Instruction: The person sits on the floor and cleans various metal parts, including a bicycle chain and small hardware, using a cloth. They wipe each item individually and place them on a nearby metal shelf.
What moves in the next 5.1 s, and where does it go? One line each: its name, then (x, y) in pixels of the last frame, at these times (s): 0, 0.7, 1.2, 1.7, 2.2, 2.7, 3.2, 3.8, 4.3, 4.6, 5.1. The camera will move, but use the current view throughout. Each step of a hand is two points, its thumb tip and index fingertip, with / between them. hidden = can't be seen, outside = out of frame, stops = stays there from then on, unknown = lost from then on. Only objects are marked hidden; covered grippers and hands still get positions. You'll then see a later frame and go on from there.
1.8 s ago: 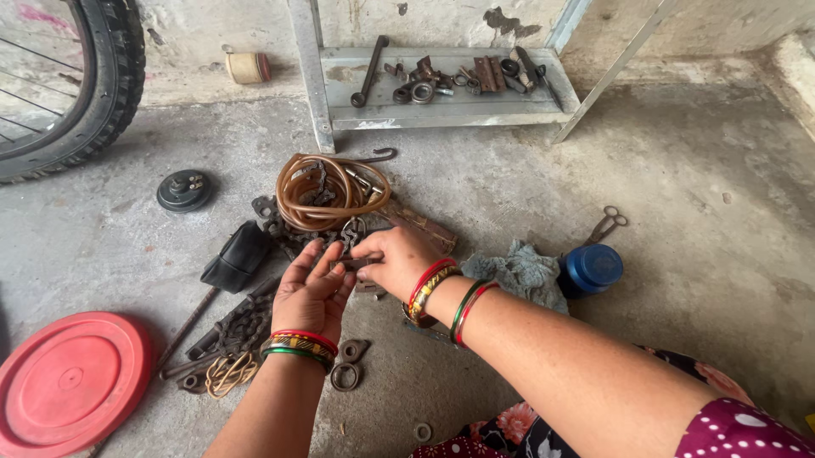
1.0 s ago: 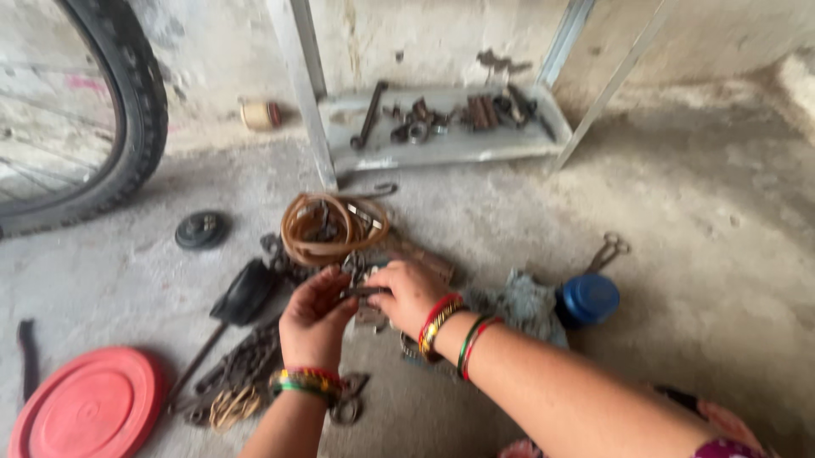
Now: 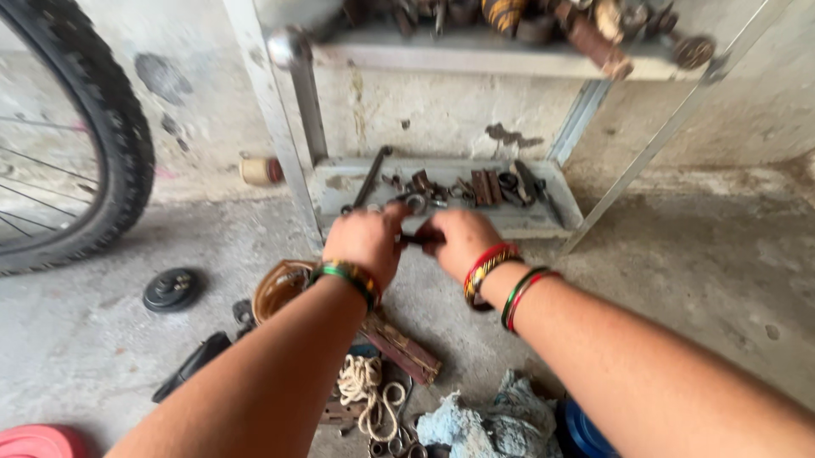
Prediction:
small dark metal piece: (418, 238) (443, 181) (438, 173) (477, 165) hidden hidden hidden hidden hidden hidden hidden
left hand: (400, 243)/(405, 214) (426, 213)/(412, 173) (430, 212)/(416, 175) (442, 217)/(420, 162) (463, 427)/(454, 293) outside unknown
right hand: (426, 247)/(420, 237) (442, 188)/(448, 182) (439, 183)/(441, 180) (445, 216)/(443, 184) (480, 411)/(461, 345) outside unknown

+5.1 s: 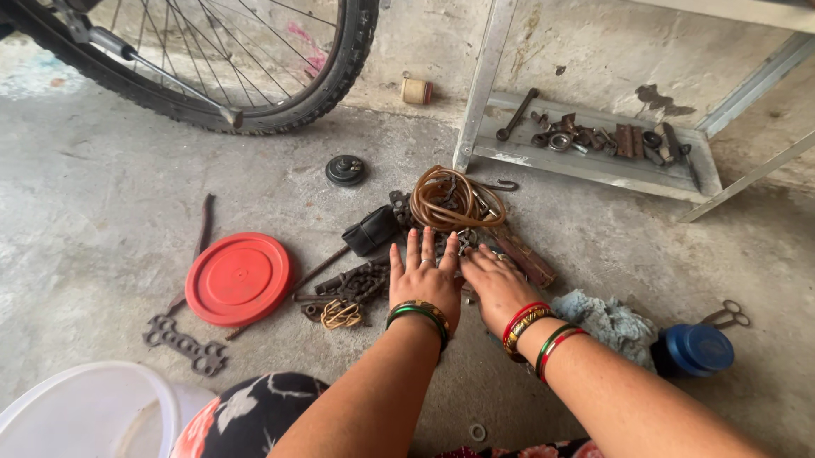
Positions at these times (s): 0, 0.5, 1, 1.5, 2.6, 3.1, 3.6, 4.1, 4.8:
light blue cloth: (609, 324) (609, 324) (609, 324) (609, 324) (609, 324) (588, 348) (493, 283) (490, 284) (483, 294)
rusty hinge plate with holes: hidden hidden hidden (463, 296) hidden (431, 245) hidden hidden hidden
left hand: (458, 276)/(451, 233) (453, 285)/(436, 242) (449, 288)/(430, 245) (451, 288)/(436, 243) (447, 285)/(446, 240) (453, 248)/(427, 212) (457, 263)/(466, 234) (453, 267)/(456, 248) (427, 254)/(468, 243)
right hand: (488, 283)/(463, 257) (474, 292)/(470, 280) (468, 291)/(474, 286) (463, 306)/(470, 291) (557, 377)/(540, 298) (598, 311)/(578, 298) (481, 263)/(482, 238) (474, 295)/(468, 271) (466, 264)/(473, 239)

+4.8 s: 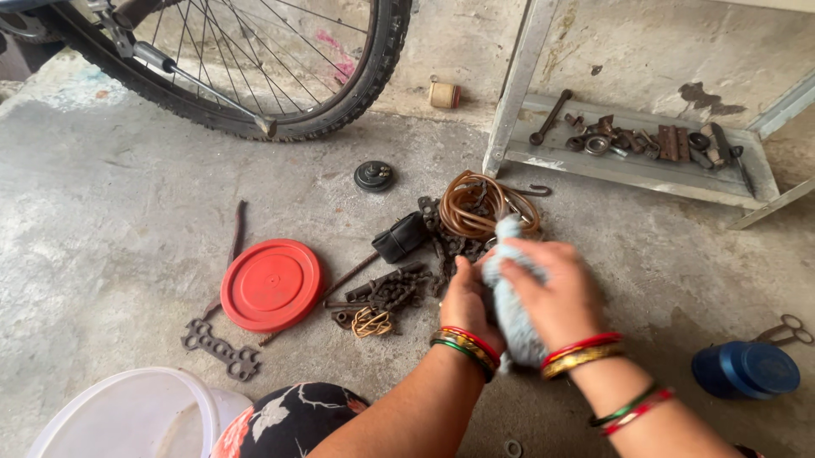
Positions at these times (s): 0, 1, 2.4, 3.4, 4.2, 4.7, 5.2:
light blue cloth: (514, 299) (489, 361) (482, 337) (500, 330) (492, 337) (494, 331) (537, 372)
left hand: (459, 256)/(502, 246) (415, 251)/(474, 253) (411, 230)/(474, 230) (417, 230)/(482, 238) (417, 236)/(479, 244) (414, 232)/(480, 241) (446, 255)/(457, 240)
right hand: (501, 267)/(509, 242) (479, 321)/(471, 301) (469, 293)/(470, 276) (482, 282)/(476, 268) (478, 293)/(471, 277) (469, 295)/(466, 281) (511, 335)/(497, 316)

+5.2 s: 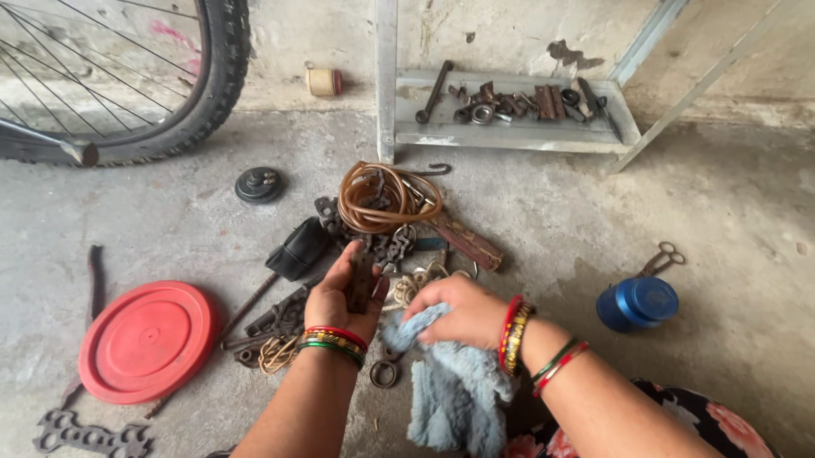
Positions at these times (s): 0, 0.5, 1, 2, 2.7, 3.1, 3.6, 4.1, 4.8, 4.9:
light blue cloth: (452, 379) (415, 321) (409, 352) (522, 349) (545, 330) (557, 289) stops
rusty hinge plate with holes: (360, 280) hidden hidden (376, 279) (375, 258) (418, 278) (449, 275) (465, 241) (535, 113) (541, 101)
left hand: (344, 264)/(355, 244) (376, 263)/(399, 261) (327, 262)/(392, 250) (334, 248)/(380, 241) (385, 265)/(373, 244) (425, 303)/(382, 237) (426, 279)/(415, 251) (439, 268)/(433, 235) (465, 174)/(496, 130) (474, 161)/(503, 112)
right hand: (425, 337)/(408, 320) (398, 283)/(408, 253) (397, 326)/(382, 308) (490, 304)/(468, 287) (531, 351)/(534, 333) (452, 285)/(418, 258) (452, 285)/(441, 269) (476, 248)/(462, 241) (550, 169)/(521, 146) (543, 166)/(525, 131)

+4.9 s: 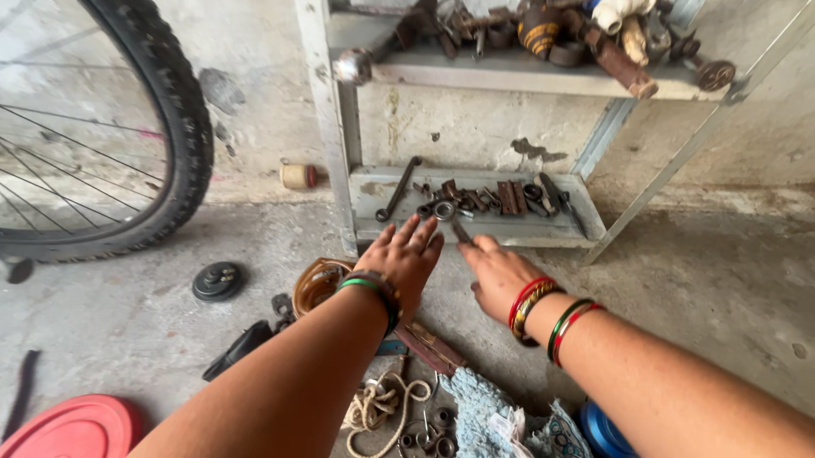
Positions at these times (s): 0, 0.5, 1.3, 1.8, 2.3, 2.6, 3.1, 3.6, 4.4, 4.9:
rusty hinge plate with holes: (461, 233) (466, 178) (460, 187) (466, 197) stops
small round metal nut: (444, 447) (444, 447) (444, 447) (444, 447) (444, 447) (444, 447) (444, 447) (441, 447) (435, 448) outside
small rusty metal fitting: hidden hidden (428, 431) (428, 431) (428, 431) hidden hidden hidden (420, 452) outside
left hand: (407, 283)/(438, 232) (447, 250)/(444, 193) (441, 246)/(427, 196) (437, 262)/(422, 208) (401, 332)/(379, 264) (358, 440)/(347, 348) outside/(295, 408) outside/(296, 403) outside outside/(345, 454)
right hand: (483, 285)/(466, 247) (471, 233)/(468, 186) (465, 224)/(461, 191) (455, 240)/(462, 196) (408, 343)/(408, 299) (361, 455)/(358, 391) outside outside/(410, 441) outside/(423, 446) outside

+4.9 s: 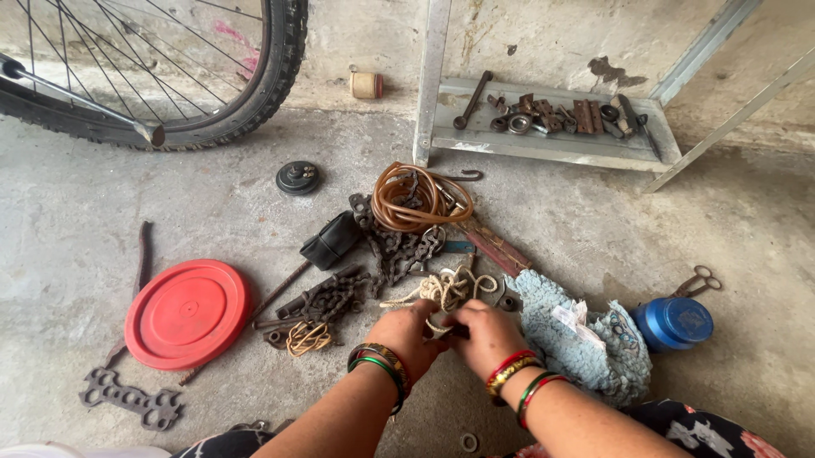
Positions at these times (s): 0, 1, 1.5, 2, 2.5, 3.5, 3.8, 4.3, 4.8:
light blue cloth: (583, 341) (558, 332) (515, 284) (431, 258) (446, 285) (394, 252) (406, 243) (441, 280) (416, 283)
small round metal nut: (485, 339) (462, 360) stops
small rusty metal fitting: (446, 326) (419, 295) (403, 278) hidden hidden hidden hidden hidden hidden
left hand: (444, 345)/(436, 312) (415, 328)/(414, 297) (417, 291)/(414, 264) (417, 286)/(412, 260) (421, 281)/(420, 244) (397, 258)/(405, 242) (403, 272)/(395, 224) (412, 285)/(401, 210) (387, 278)/(370, 234)
right hand: (454, 338)/(446, 326) (543, 387)/(557, 301) (536, 308)/(552, 286) (455, 294)/(444, 260) (457, 280)/(464, 277) (427, 261)/(415, 225) (437, 267)/(424, 230) (446, 257)/(445, 244) (428, 282)/(417, 265)

